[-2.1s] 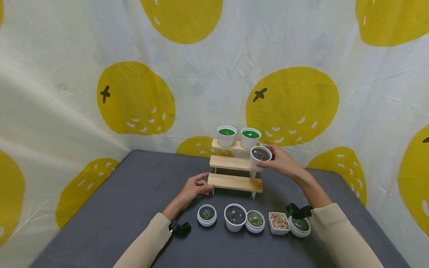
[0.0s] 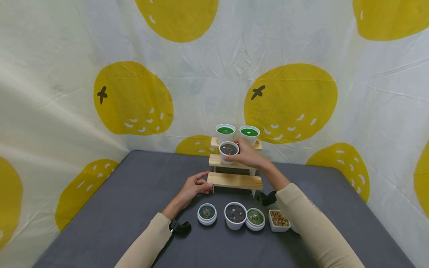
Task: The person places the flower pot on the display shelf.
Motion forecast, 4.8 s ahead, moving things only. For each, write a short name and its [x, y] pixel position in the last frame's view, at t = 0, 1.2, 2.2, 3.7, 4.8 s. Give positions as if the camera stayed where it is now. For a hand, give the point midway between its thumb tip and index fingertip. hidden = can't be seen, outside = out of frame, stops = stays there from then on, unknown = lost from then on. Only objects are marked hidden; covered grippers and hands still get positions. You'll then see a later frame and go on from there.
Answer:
right hand: [230, 152] [225, 152] [225, 152] [229, 154] [269, 165]

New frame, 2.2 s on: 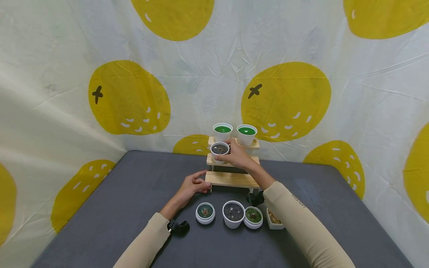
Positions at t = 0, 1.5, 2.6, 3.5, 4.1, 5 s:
right hand: [223, 151] [226, 153] [267, 163] [296, 202] [300, 212] [302, 217]

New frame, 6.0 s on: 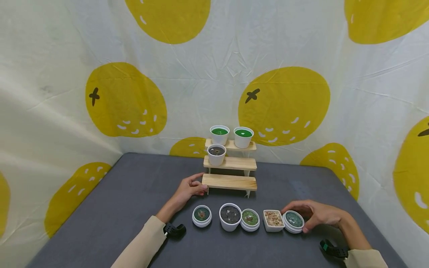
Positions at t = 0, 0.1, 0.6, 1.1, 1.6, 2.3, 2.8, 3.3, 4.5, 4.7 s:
small round white pot with teal top: [294, 221] [294, 222] [294, 220] [294, 218] [295, 216] [294, 210] [293, 206] [292, 201] [288, 190] [286, 190]
right hand: [298, 221] [298, 221] [298, 221] [297, 219] [298, 216] [298, 210] [296, 206] [295, 201] [290, 190] [289, 190]

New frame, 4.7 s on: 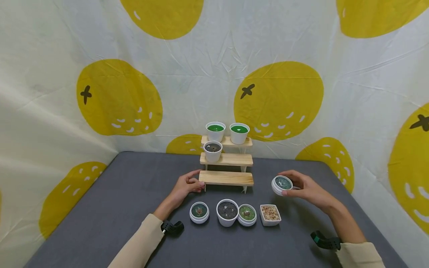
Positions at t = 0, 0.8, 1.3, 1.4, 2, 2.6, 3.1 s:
small round white pot with teal top: [282, 185] [279, 178] [274, 171] [272, 169] [258, 158] [242, 153] [234, 155]
right hand: [285, 185] [282, 177] [277, 170] [275, 168] [260, 157] [244, 152] [238, 153]

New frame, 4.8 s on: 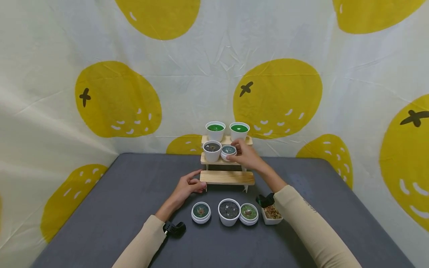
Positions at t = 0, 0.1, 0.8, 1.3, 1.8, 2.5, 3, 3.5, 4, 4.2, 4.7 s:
square white pot with pebbles: [271, 214] [271, 214] [271, 214] [271, 214] [271, 214] [271, 214] [272, 214] [272, 213] [272, 209] [271, 208] [271, 202]
right hand: [233, 152] [233, 152] [238, 155] [258, 179] [275, 201] [278, 215] [277, 214] [276, 215] [275, 211] [274, 209] [273, 201]

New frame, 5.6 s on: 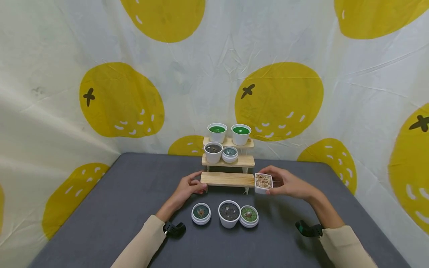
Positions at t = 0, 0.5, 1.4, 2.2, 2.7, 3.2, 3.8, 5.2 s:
square white pot with pebbles: [263, 183] [259, 174] [251, 157] [247, 153] stops
right hand: [266, 184] [262, 174] [255, 157] [253, 152] [252, 152] [252, 152] [253, 151] [253, 206]

